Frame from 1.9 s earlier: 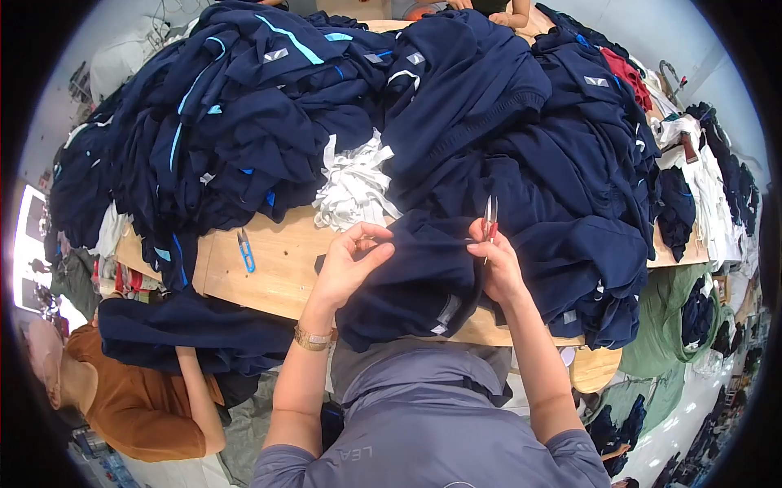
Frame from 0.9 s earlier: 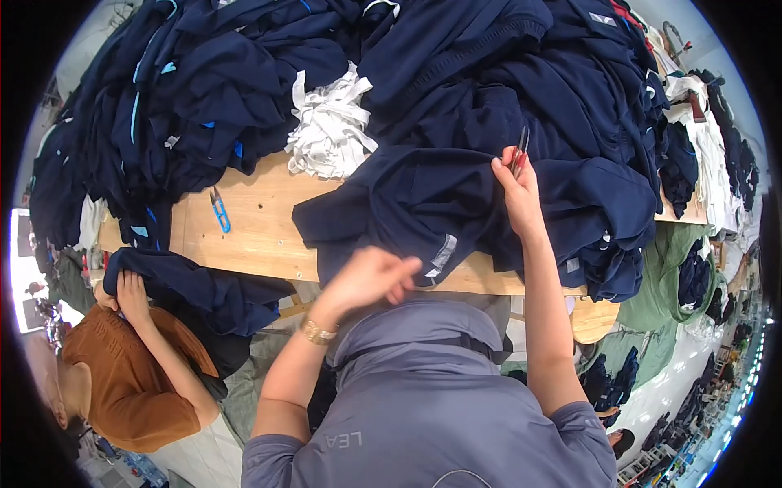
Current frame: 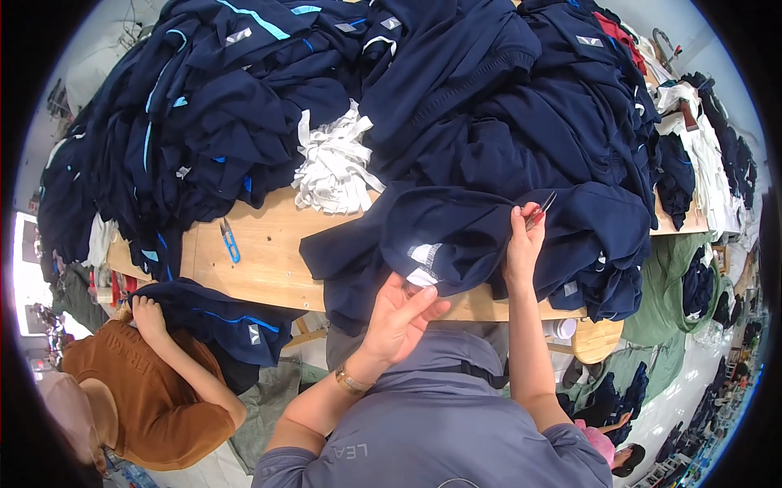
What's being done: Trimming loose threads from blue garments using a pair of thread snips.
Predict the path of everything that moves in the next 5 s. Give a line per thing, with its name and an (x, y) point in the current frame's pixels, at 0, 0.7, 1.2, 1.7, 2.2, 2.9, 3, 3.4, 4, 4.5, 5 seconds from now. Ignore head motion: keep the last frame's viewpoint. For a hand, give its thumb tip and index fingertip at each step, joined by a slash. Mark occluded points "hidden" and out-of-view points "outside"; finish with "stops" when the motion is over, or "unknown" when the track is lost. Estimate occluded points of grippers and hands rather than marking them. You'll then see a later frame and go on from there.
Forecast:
red-handled thread snips: (538, 212) (490, 201) (429, 228) (459, 204) (464, 218) (426, 257) (426, 256) (428, 254) (429, 249) (401, 256) (452, 234)
navy garment with white trim: (415, 244) (389, 241) (381, 247) (382, 242) (384, 240) (386, 236) (386, 236) (386, 235) (388, 232) (411, 235) (411, 274)
left hand: (428, 293)/(425, 264) (383, 254)/(366, 218) (379, 248)/(370, 221) (394, 253)/(387, 228) (391, 248)/(396, 239) (382, 246)/(395, 242) (381, 247)/(395, 243) (384, 247)/(396, 244) (388, 249)/(399, 242) (364, 248)/(389, 234) (376, 238)/(387, 220)
right hand: (518, 206)/(522, 211) (463, 204)/(471, 210) (403, 236)/(407, 221) (419, 228)/(442, 229) (422, 238)/(449, 234) (417, 269)/(438, 256) (416, 269)/(436, 255) (417, 266)/(438, 253) (418, 260)/(438, 250) (408, 259)/(410, 229) (433, 254)/(433, 258)

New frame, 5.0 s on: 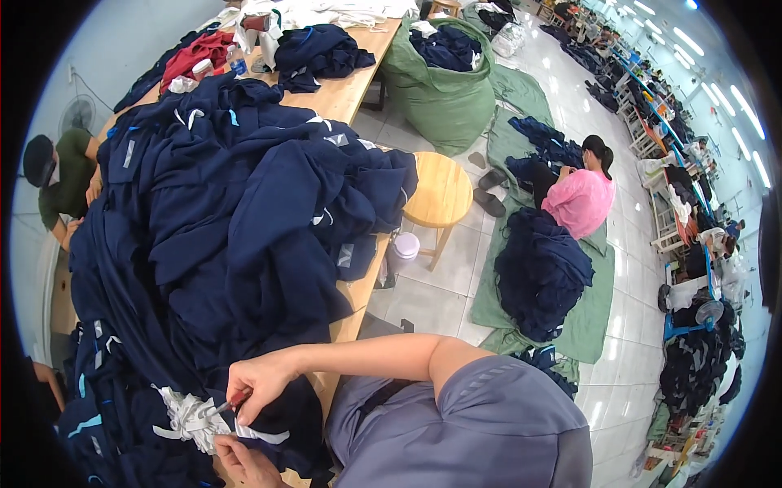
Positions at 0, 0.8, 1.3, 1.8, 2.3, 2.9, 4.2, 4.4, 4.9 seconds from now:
red-handled thread snips: (235, 400) (223, 354) (239, 393) (229, 378) (263, 334) hidden (296, 348) (285, 354) (249, 359)
navy garment with white trim: (279, 421) (246, 425) (245, 436) (248, 439) (256, 448) (265, 443) (254, 419) (259, 418) (257, 430)
left hand: (238, 443)/(228, 427) (226, 419)/(227, 419) (225, 426)/(226, 428) (225, 428)/(224, 431) outside (323, 429)/(315, 415) (260, 465)/(265, 471) (276, 458)/(283, 464) (306, 456)/(319, 446)
right hand: (244, 426)/(253, 418) (232, 380)/(239, 388) (245, 410)/(248, 383) (238, 395)/(241, 372) (279, 362)/(272, 333) (280, 414)/(278, 399) (294, 368)/(294, 354) (292, 373)/(285, 356) (263, 389)/(264, 373)

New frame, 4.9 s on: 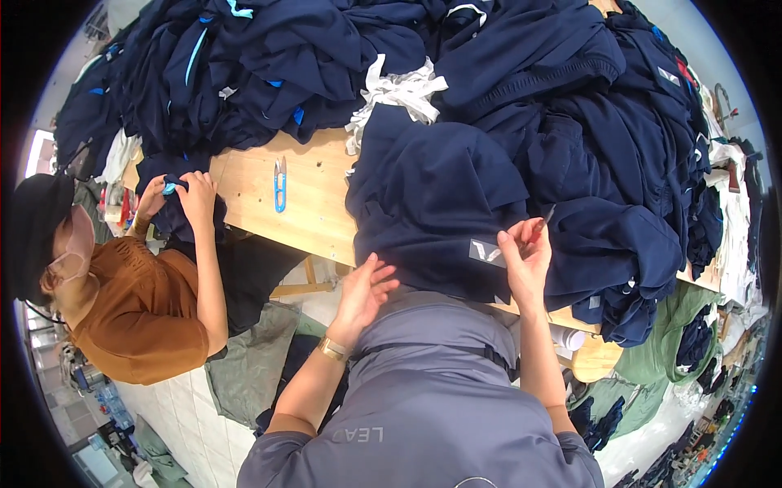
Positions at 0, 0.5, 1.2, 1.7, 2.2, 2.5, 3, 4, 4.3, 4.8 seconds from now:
red-handled thread snips: (539, 226) (557, 223) (474, 235) (473, 238) (470, 237) (476, 251) (529, 205) (487, 234) stops
navy garment with white trim: (434, 213) (448, 196) (449, 189) stops
left hand: (373, 255)/(384, 267) (377, 188)/(395, 189) (425, 211)/(443, 213) (424, 214)/(443, 214) (426, 215)/(444, 219) (422, 216)/(445, 224) (456, 233)/(449, 195) (451, 206)/(461, 202) stops
right hand: (499, 233)/(522, 239) (534, 216)/(549, 228) (459, 245)/(485, 248) (458, 247)/(486, 250) (456, 246)/(485, 249) (462, 243)/(485, 236) (493, 220)/(511, 226) (476, 246)/(503, 240) stops

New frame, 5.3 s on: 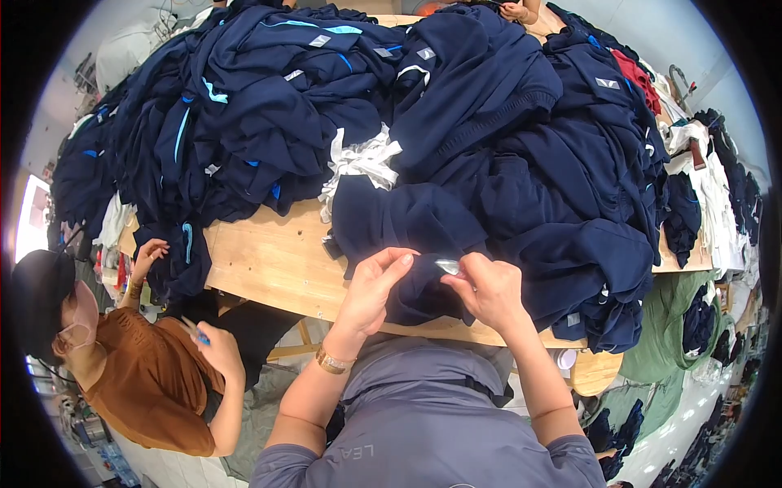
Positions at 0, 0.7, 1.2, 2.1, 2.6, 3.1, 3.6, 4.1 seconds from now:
red-handled thread snips: (453, 268) (477, 276) (443, 281) (441, 281) (446, 282) (461, 258) (501, 255) (486, 250)
left hand: (409, 259)/(419, 257) (400, 255)/(410, 254) (400, 256)/(410, 255) (408, 260)/(414, 258) (407, 257)/(413, 255) (408, 260)/(410, 251) (404, 260)/(404, 246) (403, 262)/(405, 244)
right hand: (440, 283)/(466, 275) (452, 272)/(463, 260) (430, 287)/(452, 279) (428, 291)/(452, 282) (432, 295)/(453, 283) (434, 270)/(442, 247) (465, 255)/(468, 260) (463, 250)/(461, 250)

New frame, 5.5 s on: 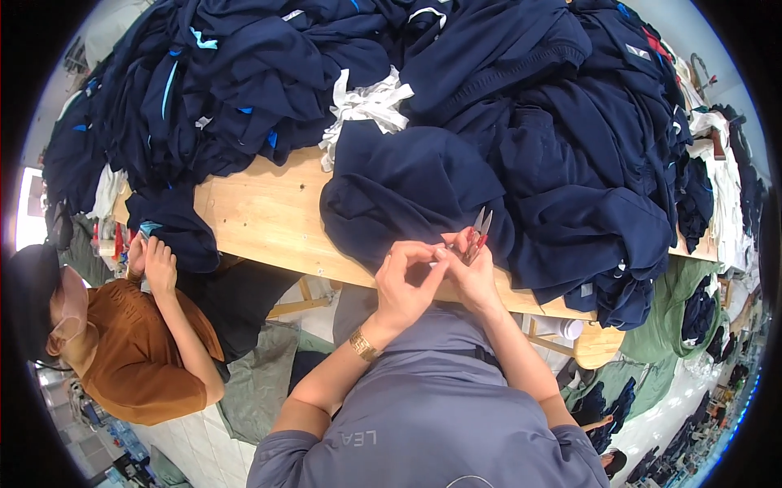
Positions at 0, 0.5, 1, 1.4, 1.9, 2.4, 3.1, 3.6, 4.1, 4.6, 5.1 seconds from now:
red-handled thread snips: (477, 237) (523, 221) (528, 218) (526, 221) (525, 228) (499, 229) (457, 242) (492, 225) (488, 217) (474, 242) (449, 232)
left hand: (441, 263)/(427, 252) (410, 277)/(419, 271) (414, 265)/(407, 269) (447, 256)/(471, 262) (402, 228)/(414, 213) (422, 236)/(425, 217) (421, 233)/(428, 220) (415, 231)/(420, 220) (378, 246)/(383, 227) (380, 225)/(387, 215) (340, 217)/(354, 204)
right hand: (439, 249)/(460, 250) (500, 216)/(511, 227) (504, 209)/(515, 215) (499, 215)/(509, 217) (480, 227)/(499, 236) (457, 243)/(475, 237) (441, 255)/(466, 247) (475, 224)/(483, 233) (450, 224)/(469, 233) (442, 245)/(459, 251) (432, 241)/(454, 245)

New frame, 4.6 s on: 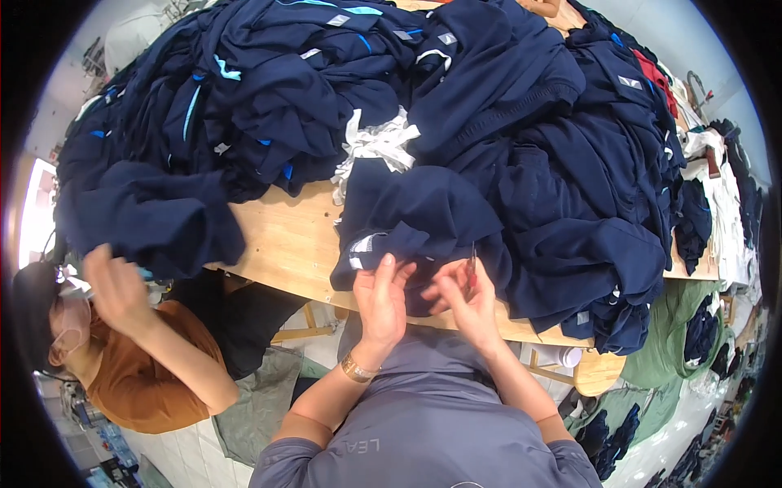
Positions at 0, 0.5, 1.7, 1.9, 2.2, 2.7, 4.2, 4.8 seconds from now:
red-handled thread snips: (472, 273) (449, 265) (451, 259) (455, 258) (433, 269) (434, 267) (514, 216) (494, 233)
left hand: (386, 257)/(392, 247) (349, 248)/(362, 237) (364, 243)/(373, 236) (367, 245)/(379, 236) (371, 249)/(388, 239) (379, 253)/(399, 244) (406, 246)/(418, 255) (387, 233)/(404, 250)
right hand: (442, 276)/(458, 282) (433, 272)/(453, 276) (431, 271)/(448, 261) (437, 265)/(458, 263) (421, 277)/(446, 278) (421, 276)/(445, 277) (500, 219)/(490, 225) (480, 225)/(480, 223)

